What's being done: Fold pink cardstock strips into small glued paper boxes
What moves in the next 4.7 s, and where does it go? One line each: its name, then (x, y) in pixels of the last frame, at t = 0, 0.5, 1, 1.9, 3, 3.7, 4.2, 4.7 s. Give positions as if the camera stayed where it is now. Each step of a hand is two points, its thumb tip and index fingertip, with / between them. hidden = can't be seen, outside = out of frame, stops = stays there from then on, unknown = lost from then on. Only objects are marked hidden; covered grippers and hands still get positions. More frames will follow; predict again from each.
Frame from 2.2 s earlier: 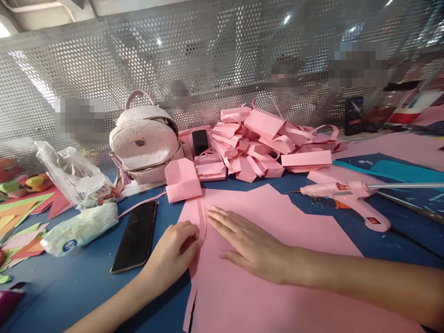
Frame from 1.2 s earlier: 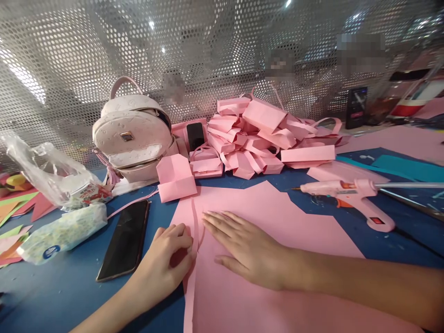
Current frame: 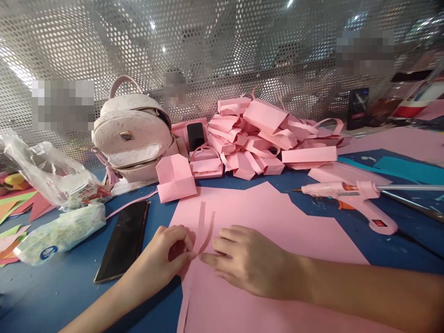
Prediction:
large pink cardstock sheet: (277, 291) (280, 296) (281, 298) (282, 300) (284, 304) (310, 312) outside hidden
narrow pink cardstock strip: (196, 245) (195, 247) (195, 250) (196, 250) (197, 253) (195, 253) (215, 285) (228, 324)
left hand: (195, 248)/(187, 256) (194, 252)/(186, 258) (192, 254)/(186, 263) (193, 260)/(185, 270) (185, 265)/(181, 277) (191, 256)/(186, 272) (216, 286)/(209, 307) outside
right hand: (214, 270)/(206, 259) (214, 271)/(205, 258) (214, 273)/(204, 261) (214, 277)/(201, 264) (215, 284)/(199, 271) (214, 252)/(207, 248) (219, 300)/(215, 292) outside

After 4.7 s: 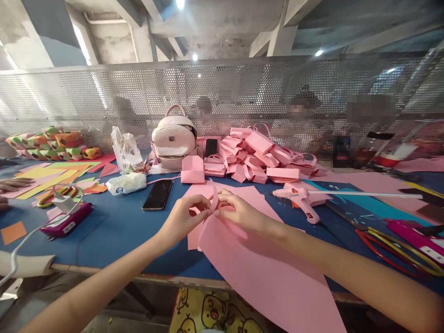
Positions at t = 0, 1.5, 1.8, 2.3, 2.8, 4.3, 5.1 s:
large pink cardstock sheet: (267, 268) (267, 267) (268, 266) (269, 267) (269, 262) (246, 258) (241, 229)
narrow pink cardstock strip: (212, 205) (197, 250) (192, 249) (197, 240) (179, 225) (200, 187) (200, 187)
left hand: (213, 209)/(212, 213) (213, 224)/(208, 223) (211, 225)/(207, 225) (210, 229)/(206, 228) (194, 206)/(192, 210) (216, 206)/(221, 207) (223, 233)/(228, 200)
right hand: (213, 211)/(212, 213) (208, 225)/(209, 224) (208, 226)/(210, 225) (209, 225)/(212, 225) (212, 222)/(215, 222) (240, 202)/(232, 205) (233, 224)/(228, 204)

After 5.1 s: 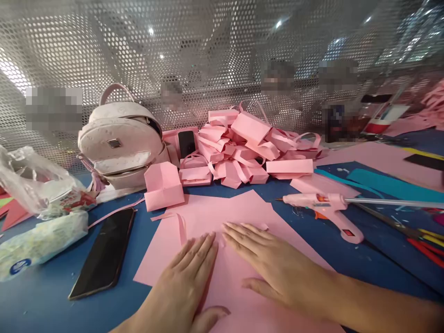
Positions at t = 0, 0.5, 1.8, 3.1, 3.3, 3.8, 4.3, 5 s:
large pink cardstock sheet: (257, 301) (259, 306) (246, 290) (250, 325) (248, 319) (245, 315) (250, 325) outside
left hand: (227, 315)/(225, 243) (227, 316)/(226, 246) (212, 311)/(219, 263) (199, 241)/(204, 244) (198, 249)/(209, 242) (185, 251)/(193, 247) (175, 252)/(183, 251) (203, 287)/(203, 278)
right hand: (240, 284)/(223, 237) (237, 272)/(220, 230) (238, 274)/(218, 235) (228, 232)/(224, 240) (228, 245)/(219, 241) (227, 248)/(219, 239) (226, 228)/(229, 236) (238, 241)/(233, 239)

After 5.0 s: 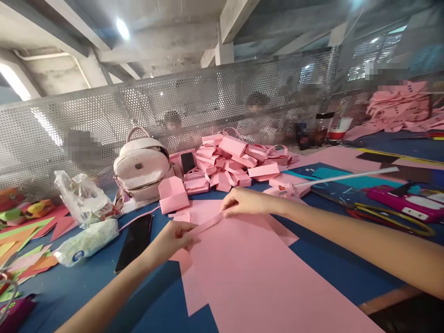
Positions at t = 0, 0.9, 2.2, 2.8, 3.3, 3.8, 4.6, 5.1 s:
large pink cardstock sheet: (267, 282) (267, 291) (254, 280) (257, 278) (252, 270) (264, 270) (266, 269) (261, 282)
left hand: (205, 240)/(205, 242) (207, 243)/(189, 262) (216, 226)/(212, 231) (219, 221)/(203, 228) (215, 219)/(194, 228) (218, 211)/(203, 223) unknown
right hand: (225, 216)/(223, 218) (216, 234)/(218, 234) (222, 214)/(215, 213) (219, 219)/(216, 219) (221, 194)/(220, 194) (221, 198)/(224, 202) (224, 199)/(224, 202) (210, 226)/(210, 233)

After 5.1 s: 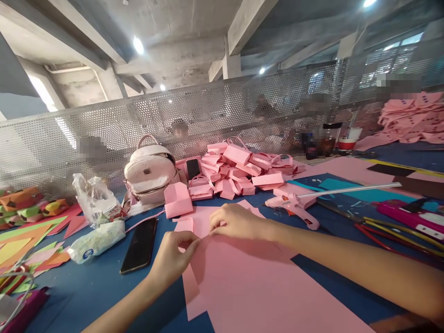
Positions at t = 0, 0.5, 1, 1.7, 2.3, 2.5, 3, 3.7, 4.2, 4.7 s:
large pink cardstock sheet: (260, 291) (235, 287) (241, 293) (265, 287) (260, 288) (265, 294) (237, 292) (236, 287) (260, 283) (225, 245)
left hand: (200, 239)/(202, 253) (178, 247)/(181, 265) (193, 239)/(197, 242) (183, 254)/(180, 265) (211, 239)/(202, 258) (216, 243)/(211, 260) (192, 243)/(186, 261) (206, 233)/(206, 247) (181, 252)/(180, 271) (202, 218)/(211, 215)
right hand: (212, 232)/(211, 239) (241, 205)/(243, 211) (224, 225)/(224, 229) (248, 221)/(252, 226) (237, 224)/(234, 229) (228, 236)/(223, 244) (245, 210)/(247, 218) (223, 226)/(219, 233) (240, 219)/(246, 225) (232, 193)/(232, 199)

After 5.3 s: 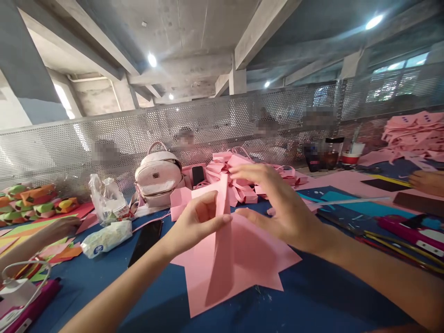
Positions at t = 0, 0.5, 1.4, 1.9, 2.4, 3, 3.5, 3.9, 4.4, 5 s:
large pink cardstock sheet: (221, 240) (242, 237) (245, 284) (244, 281) (238, 271) (236, 267) (237, 269) (240, 278) (242, 287) (237, 284)
left hand: (235, 214)/(228, 216) (228, 232)/(212, 227) (217, 240)/(216, 242) (208, 241)/(210, 244) (201, 243)/(211, 245) (191, 250)/(207, 246) (190, 249)/(204, 248) (209, 240)/(214, 241) (214, 245)/(225, 240) (211, 237)/(215, 236)
right hand: (236, 208)/(230, 184) (248, 193)/(250, 198) (239, 236)/(240, 237) (234, 229)/(234, 234) (230, 233)/(227, 239) (212, 265)/(204, 243) (227, 237)/(226, 240) (226, 231)/(223, 238) (231, 236)/(232, 242) (231, 232)/(228, 234)

